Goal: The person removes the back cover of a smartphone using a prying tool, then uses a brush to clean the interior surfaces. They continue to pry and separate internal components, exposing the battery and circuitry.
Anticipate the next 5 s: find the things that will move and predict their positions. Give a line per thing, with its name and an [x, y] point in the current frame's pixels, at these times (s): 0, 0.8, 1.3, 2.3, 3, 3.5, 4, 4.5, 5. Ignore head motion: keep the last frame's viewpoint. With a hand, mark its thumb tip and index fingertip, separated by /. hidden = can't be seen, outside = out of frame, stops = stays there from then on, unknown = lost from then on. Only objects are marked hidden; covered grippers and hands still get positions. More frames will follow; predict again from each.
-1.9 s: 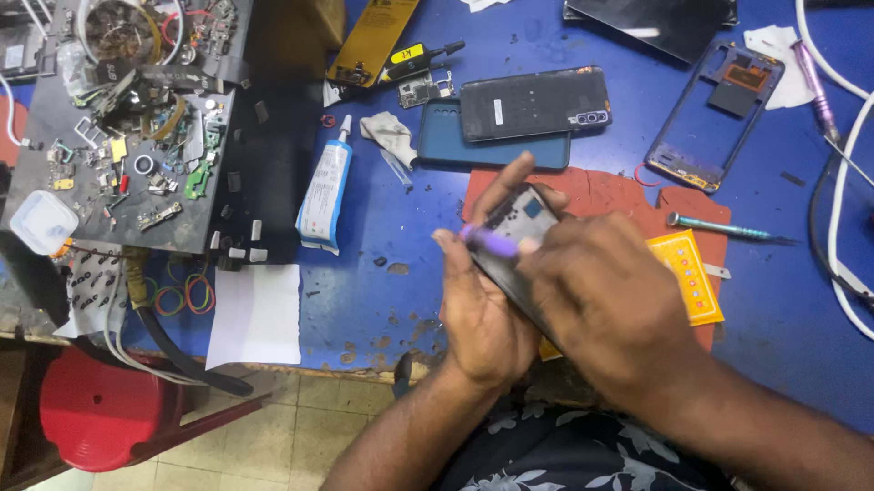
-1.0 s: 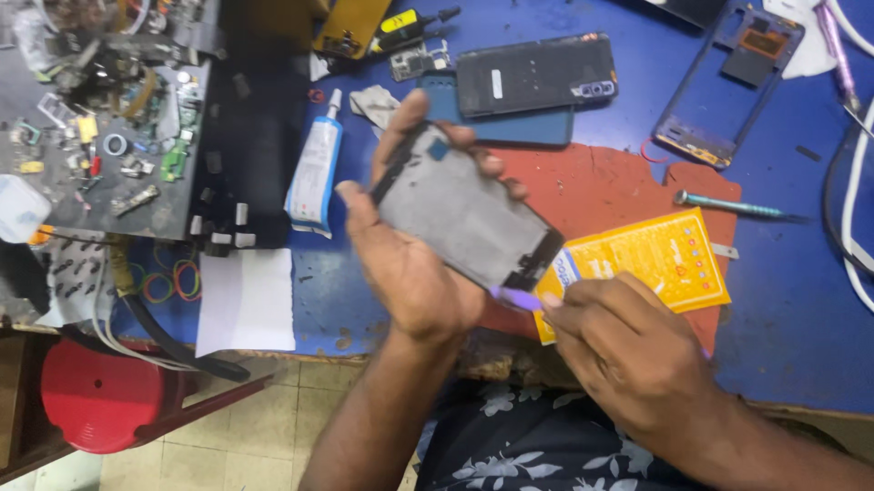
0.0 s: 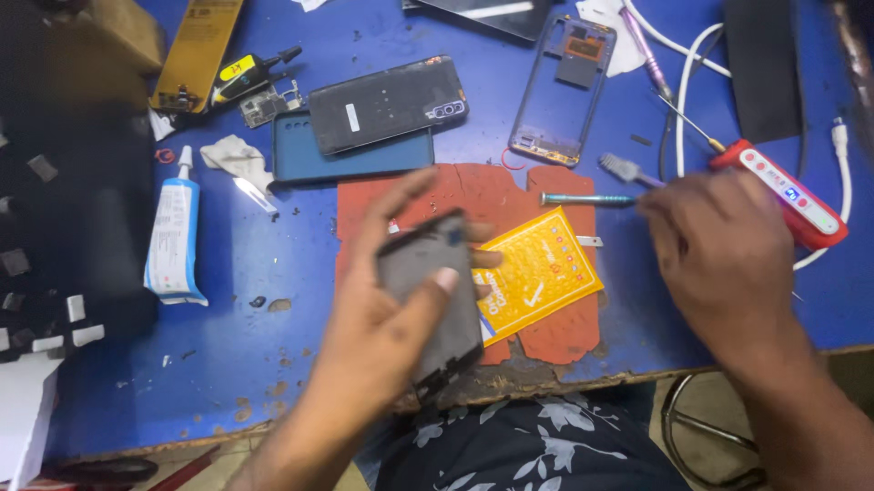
phone chassis with silver metal plate: [432, 300] [482, 302] [456, 297] [456, 287] [458, 304] [461, 300] [461, 296] [465, 288] [454, 283]
purple toothbrush: [653, 183] [678, 196] stops
small metal razor blade: [590, 241] hidden hidden hidden [494, 257] hidden hidden hidden hidden
left hand: [450, 276]/[432, 174] [495, 250]/[473, 182] [475, 364]/[423, 310] [487, 388]/[408, 318] [488, 390]/[409, 322] [486, 382]/[404, 322] [487, 376]/[402, 325] [489, 380]/[407, 323] [488, 385]/[403, 319]
right hand: [641, 214]/[644, 200] [610, 238]/[628, 234] [506, 264]/[493, 248] [436, 305]/[429, 285] [534, 274]/[527, 261] [496, 302]/[496, 290] [479, 337]/[467, 310] [492, 345]/[483, 322] [490, 345]/[472, 320]

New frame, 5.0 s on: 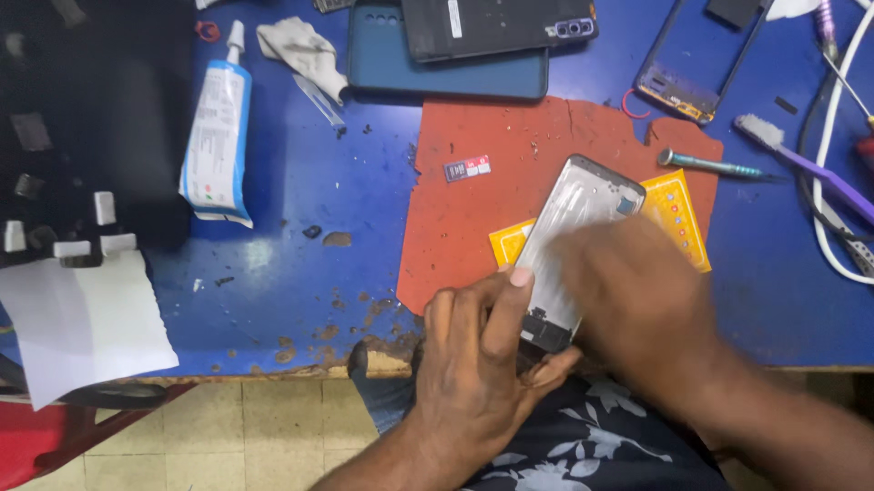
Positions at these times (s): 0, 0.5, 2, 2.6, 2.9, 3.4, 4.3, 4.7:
phone chassis with silver metal plate: [563, 239] [558, 261] [572, 258] [578, 258] [581, 259] [582, 253] [598, 268] [571, 246]
small metal razor blade: hidden hidden hidden hidden hidden [604, 245] [630, 216] [590, 314]
left hand: [566, 355]/[517, 275] [567, 359]/[513, 280] [573, 356]/[519, 276] [577, 357]/[520, 276] [577, 356]/[520, 275] [576, 348]/[521, 271] [541, 341]/[533, 245] [513, 244]/[528, 168]
right hand: [573, 312]/[563, 283] [565, 266]/[552, 228] [575, 218]/[576, 197] [602, 260]/[600, 232] [604, 298]/[604, 254] [614, 321]/[606, 277] [665, 238]/[666, 222] [613, 306]/[604, 287]

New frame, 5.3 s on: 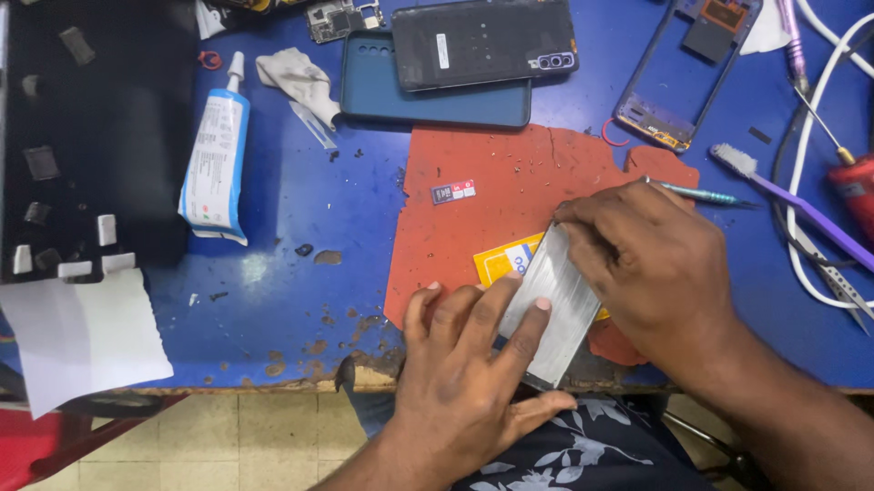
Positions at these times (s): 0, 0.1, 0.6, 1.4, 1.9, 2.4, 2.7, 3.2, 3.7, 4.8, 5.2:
phone chassis with silver metal plate: [563, 296] [560, 292] [549, 291] [560, 291] [561, 290] [559, 292] [550, 290] [536, 309] [550, 267] [559, 286] [552, 302]
small metal razor blade: [557, 229] [559, 221] [560, 218] [561, 212] [562, 213] [554, 225] [534, 274] hidden hidden hidden [558, 322]
left hand: [570, 408]/[536, 305] [570, 402]/[533, 302] [565, 400]/[536, 297] [567, 402]/[535, 300] [569, 400]/[537, 300] [572, 397]/[538, 298] [571, 397]/[531, 311] [548, 401]/[513, 247] [549, 405]/[511, 250] [539, 386]/[511, 254] [550, 411]/[508, 254]
right hand: [573, 230]/[570, 213] [576, 225]/[575, 208] [552, 231]/[554, 214] [577, 209]/[577, 195] [578, 211]/[582, 203] [558, 232]/[561, 218] [546, 272]/[550, 257] [538, 293]/[538, 267] [541, 311]/[539, 292] [525, 366]/[515, 340] [568, 319]/[570, 306]

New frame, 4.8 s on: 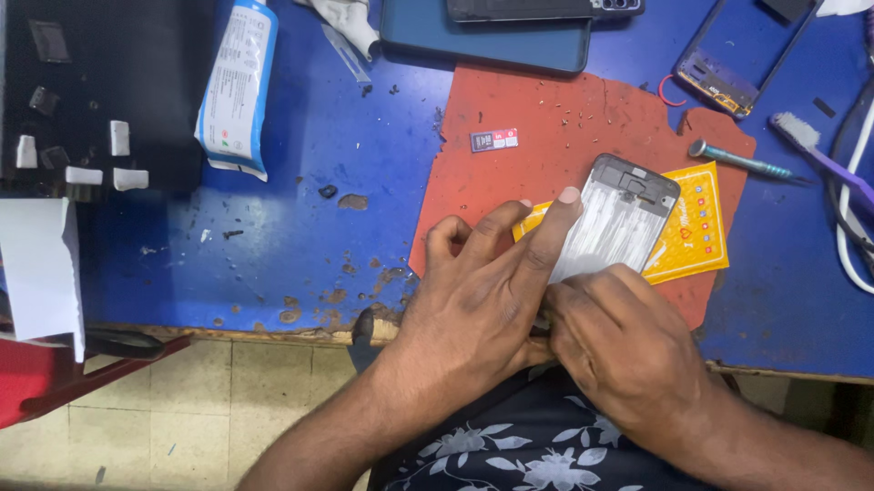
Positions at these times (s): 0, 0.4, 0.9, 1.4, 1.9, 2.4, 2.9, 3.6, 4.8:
phone chassis with silver metal plate: [606, 240] [597, 256] [602, 231] [606, 229] stops
small metal razor blade: hidden [597, 281] [564, 292] hidden hidden hidden hidden hidden hidden
left hand: [567, 346]/[563, 199] [578, 371]/[558, 200] [570, 352]/[563, 198] [561, 333]/[558, 200] [560, 336]/[554, 197] [566, 343]/[554, 197] [562, 342]/[554, 199] [559, 341]/[552, 198] [550, 334]/[553, 194]
right hand: [555, 324]/[549, 295] [608, 278]/[613, 264] [583, 298]/[581, 274] [563, 310]/[561, 289] [560, 330]/[558, 302] [567, 307]/[566, 288] [561, 346]/[550, 313] [561, 335]/[558, 302] [556, 333]/[552, 304]

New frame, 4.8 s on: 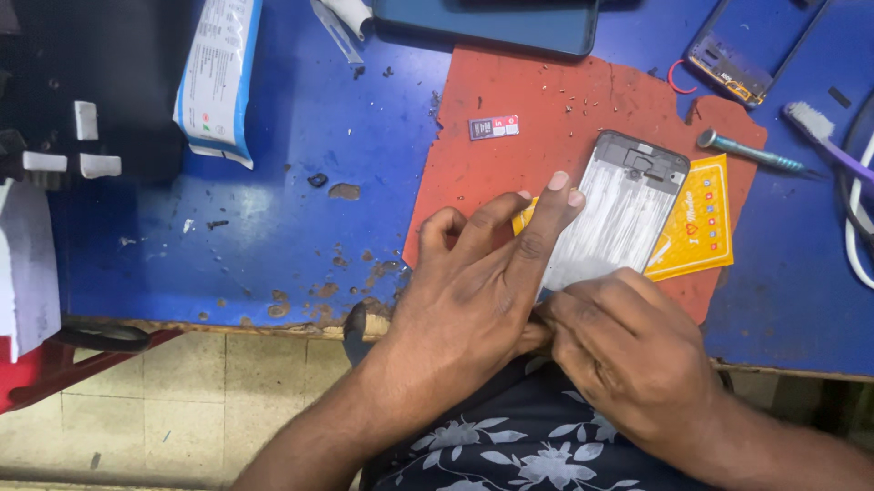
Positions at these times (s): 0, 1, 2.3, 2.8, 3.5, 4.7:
phone chassis with silver metal plate: [615, 221] [664, 238] [703, 233] [701, 233] [678, 242] [675, 254]
left hand: [550, 333]/[556, 189] [591, 330]/[633, 213] [568, 317]/[573, 176] [563, 320]/[571, 178] [566, 322]/[580, 184] [559, 319]/[582, 200]
right hand: [557, 332]/[553, 303] [704, 243]/[720, 234] [581, 261]/[577, 234] [584, 271]/[584, 243] [588, 296]/[588, 273] [583, 315]/[579, 283]

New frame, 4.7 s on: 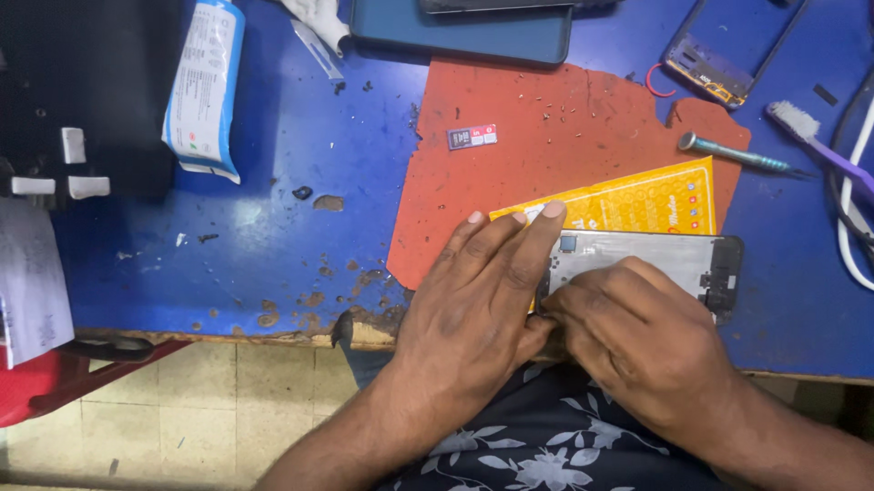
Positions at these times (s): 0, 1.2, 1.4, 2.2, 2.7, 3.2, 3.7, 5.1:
phone chassis with silver metal plate: [649, 262] [598, 282] [575, 261] [560, 263] [579, 251] [584, 263] [615, 243] [586, 233]
purple toothbrush: [832, 157] [832, 157] [832, 157] [832, 157] [832, 157] [832, 157] [832, 157] [775, 171]
small metal razor blade: hidden [620, 270] hidden hidden hidden hidden [740, 272] [710, 256]
left hand: [541, 328]/[550, 211] [609, 413]/[601, 304] [586, 389]/[594, 303] [585, 389]/[585, 303] [587, 384]/[559, 278] [564, 374]/[556, 252] [482, 315]/[557, 251] [534, 314]/[520, 194]
right hand: [565, 324]/[557, 293] [643, 276]/[644, 252] [600, 232]/[599, 209] [563, 231]/[558, 207] [567, 292]/[567, 266] [563, 379]/[549, 351] [794, 284]/[784, 249] [819, 195]/[829, 174]

